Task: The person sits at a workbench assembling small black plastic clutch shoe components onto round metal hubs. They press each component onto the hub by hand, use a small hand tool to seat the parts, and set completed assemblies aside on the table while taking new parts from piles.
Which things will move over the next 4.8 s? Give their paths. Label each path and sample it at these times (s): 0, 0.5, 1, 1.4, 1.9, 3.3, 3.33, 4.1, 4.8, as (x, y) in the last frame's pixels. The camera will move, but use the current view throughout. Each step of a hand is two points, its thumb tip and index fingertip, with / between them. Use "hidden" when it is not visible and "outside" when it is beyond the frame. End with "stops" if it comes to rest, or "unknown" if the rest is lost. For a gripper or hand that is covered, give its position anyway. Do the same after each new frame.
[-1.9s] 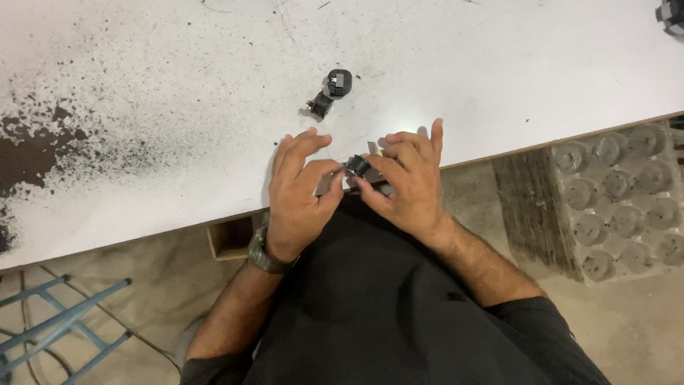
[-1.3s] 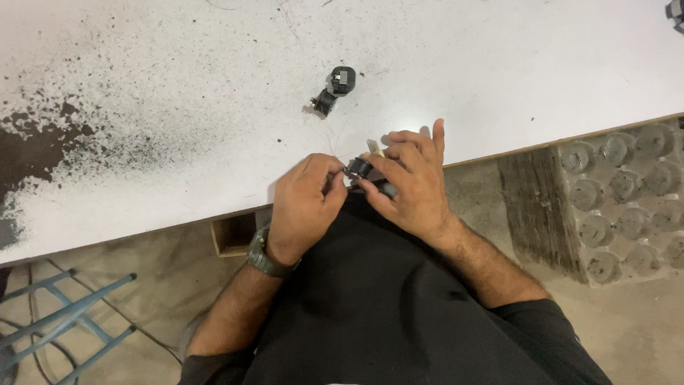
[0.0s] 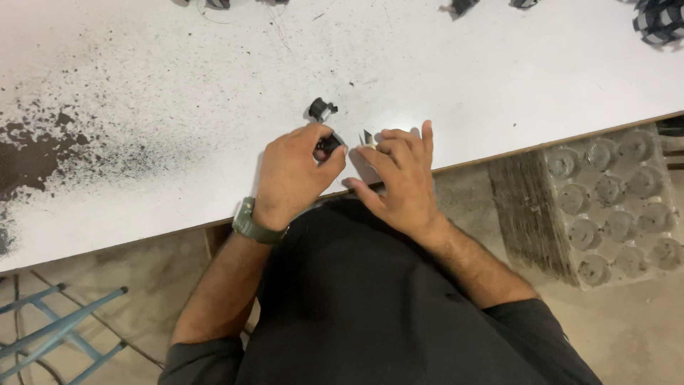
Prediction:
small black coil bobbin: (329, 144) (351, 174) (353, 170) (356, 172) stops
small blade with taped handle: (371, 140) (377, 151) (373, 198) (375, 201) (365, 188) (363, 189) (364, 189) (379, 154) (373, 156)
left hand: (343, 153)/(332, 141) (342, 185)/(349, 167) (344, 189)/(341, 180) (350, 187)/(348, 186) (344, 189)/(342, 181) (342, 187)/(341, 181) (342, 188)/(341, 181) (339, 185)/(341, 165) (336, 186)/(332, 179)
right hand: (355, 183)/(362, 152) (356, 186)/(363, 164) (365, 193)/(366, 185) (365, 195)/(365, 189) (366, 200)/(368, 198) (361, 205)/(364, 205) (362, 202)/(364, 203) (369, 189)/(370, 165) (354, 191)/(358, 169)

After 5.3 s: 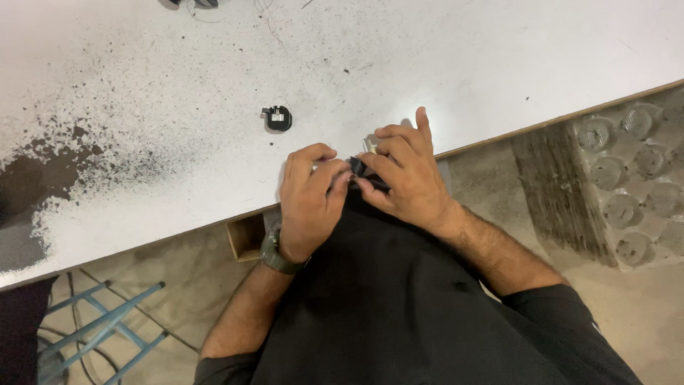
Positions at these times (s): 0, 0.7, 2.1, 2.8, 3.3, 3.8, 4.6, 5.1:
small black coil bobbin: (357, 167) (361, 166) outside stops
small black coil bobbin: (278, 119) (278, 119) (351, 162) (351, 161) (353, 162) (350, 162) (352, 161) (351, 167)
small blade with taped handle: (374, 142) (383, 191) (370, 137) (380, 187) (382, 189) (369, 175) (379, 135) (373, 139)
right hand: (361, 182)/(361, 158) (373, 186)/(373, 176) (362, 178)/(360, 150) (371, 184)/(370, 176) (372, 184)/(371, 176) (368, 186)/(366, 186) (361, 175)/(363, 150) (358, 180)/(361, 159)

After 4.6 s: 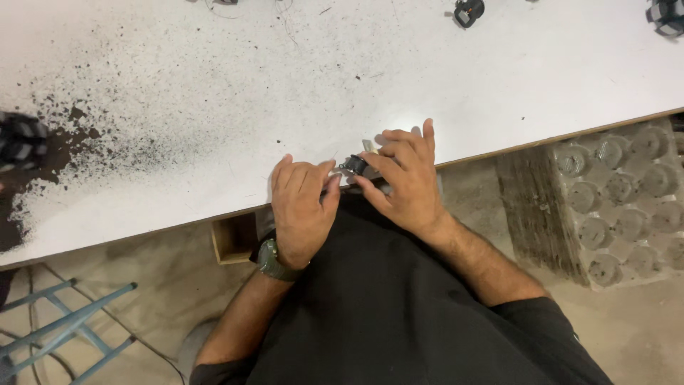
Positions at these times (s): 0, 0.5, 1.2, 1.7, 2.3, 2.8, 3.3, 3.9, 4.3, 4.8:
small black coil bobbin: (355, 165) (354, 171) (361, 171) (367, 160) (469, 33) stops
small blade with taped handle: (379, 143) (373, 146) (381, 200) (385, 188) (347, 174) (394, 163) (429, 149) (381, 174) (380, 174) (376, 170)
round metal hub with black poles: (11, 137) (11, 137) (11, 137) (11, 137) (11, 137) (11, 137) (344, 159) stops
left hand: (338, 179)/(333, 164) (343, 181)/(341, 176) (351, 182)/(344, 180) (341, 178)/(336, 175) (103, 99)/(35, 79) (227, 155)/(86, 98) (369, 180)/(332, 134) (349, 169)/(344, 157) (349, 163)/(347, 154) (353, 160)/(346, 156)
right hand: (359, 181)/(363, 156) (355, 185)/(361, 165) (368, 192)/(369, 184) (378, 168)/(379, 161) (351, 180)/(346, 167) (394, 171)/(394, 153) (430, 157)/(443, 143) (374, 174)/(376, 163) (370, 173)/(372, 164) (369, 172)/(368, 163)

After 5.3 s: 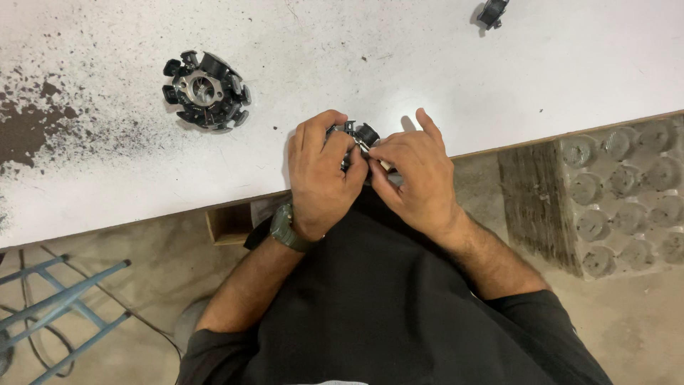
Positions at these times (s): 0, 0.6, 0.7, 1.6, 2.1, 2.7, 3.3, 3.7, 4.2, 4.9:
small blade with taped handle: (382, 163) (434, 128) (410, 129) (379, 157) (378, 159) (482, 62) (387, 143) (375, 144) (372, 165) (374, 160)
round metal hub with black poles: (349, 150) (352, 150) (352, 146) (356, 151) (359, 154) (465, 70) (485, 63) stops
round metal hub with black poles: (202, 89) (202, 89) (202, 89) (202, 89) (202, 89) (217, 73) (343, 150) stops
left hand: (357, 150)/(349, 145) (349, 142)/(350, 112) (355, 136)/(356, 124) (342, 137)/(341, 128) (347, 156)/(344, 142) (255, 91)/outside (354, 149)/(333, 137) (326, 151)/(327, 137) (338, 155)/(336, 143) (344, 150)/(338, 144)
right hand: (374, 162)/(377, 153) (435, 130)/(446, 122) (408, 134)/(417, 125) (367, 155)/(369, 144) (368, 154)/(371, 150) (477, 67)/(488, 57) (377, 144)/(383, 132) (365, 148)/(369, 135) (363, 163)/(363, 152) (366, 160)/(368, 151)

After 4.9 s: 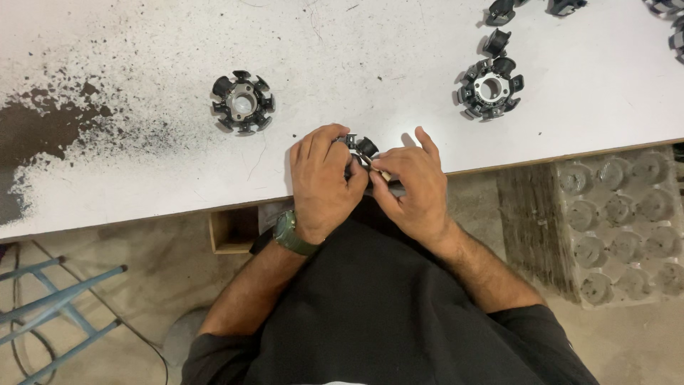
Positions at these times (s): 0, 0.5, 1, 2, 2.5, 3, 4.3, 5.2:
small blade with taped handle: (383, 173) (388, 164) (383, 156) (377, 169) (378, 178) (376, 175) (416, 155) (377, 166)
round metal hub with black poles: (351, 163) (348, 162) (347, 164) (352, 168) (353, 170) (358, 170) (487, 111) (487, 111)
round metal hub with black poles: (243, 103) (243, 103) (243, 103) (243, 103) (243, 103) (243, 103) (352, 157) (348, 158)
left hand: (354, 162)/(349, 156) (330, 143)/(320, 140) (337, 150)/(336, 138) (338, 152)/(337, 140) (336, 168)/(335, 154) (348, 168)/(345, 155) (336, 193)/(354, 132) (348, 162)/(345, 154)
right hand: (374, 173)/(378, 164) (384, 162)/(387, 154) (375, 155)/(380, 145) (366, 167)/(369, 155) (365, 175)/(369, 165) (363, 171)/(369, 166) (417, 162)/(425, 155) (369, 166)/(370, 153)

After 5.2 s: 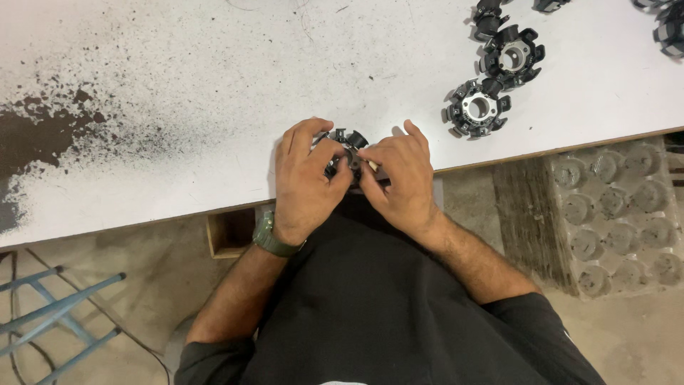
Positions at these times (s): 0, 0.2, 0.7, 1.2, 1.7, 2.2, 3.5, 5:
small blade with taped handle: (372, 165) (372, 162) (374, 165) (383, 152) (373, 153) (369, 167) (551, 113) (590, 111)
round metal hub with black poles: (342, 157) (342, 157) (343, 157) (343, 158) (339, 159) (347, 164) (445, 135) (637, 44)
left hand: (343, 162)/(340, 154) (349, 159)/(344, 153) (345, 155)/(340, 157) (331, 155)/(320, 145) (328, 158)/(328, 145) (333, 155)/(332, 143) (452, 164)/(454, 82) outside
right hand: (364, 166)/(364, 152) (365, 163)/(364, 152) (367, 165)/(366, 154) (375, 152)/(379, 141) (363, 152)/(365, 142) (360, 167)/(360, 156) (549, 107)/(567, 102) (584, 116)/(607, 116)

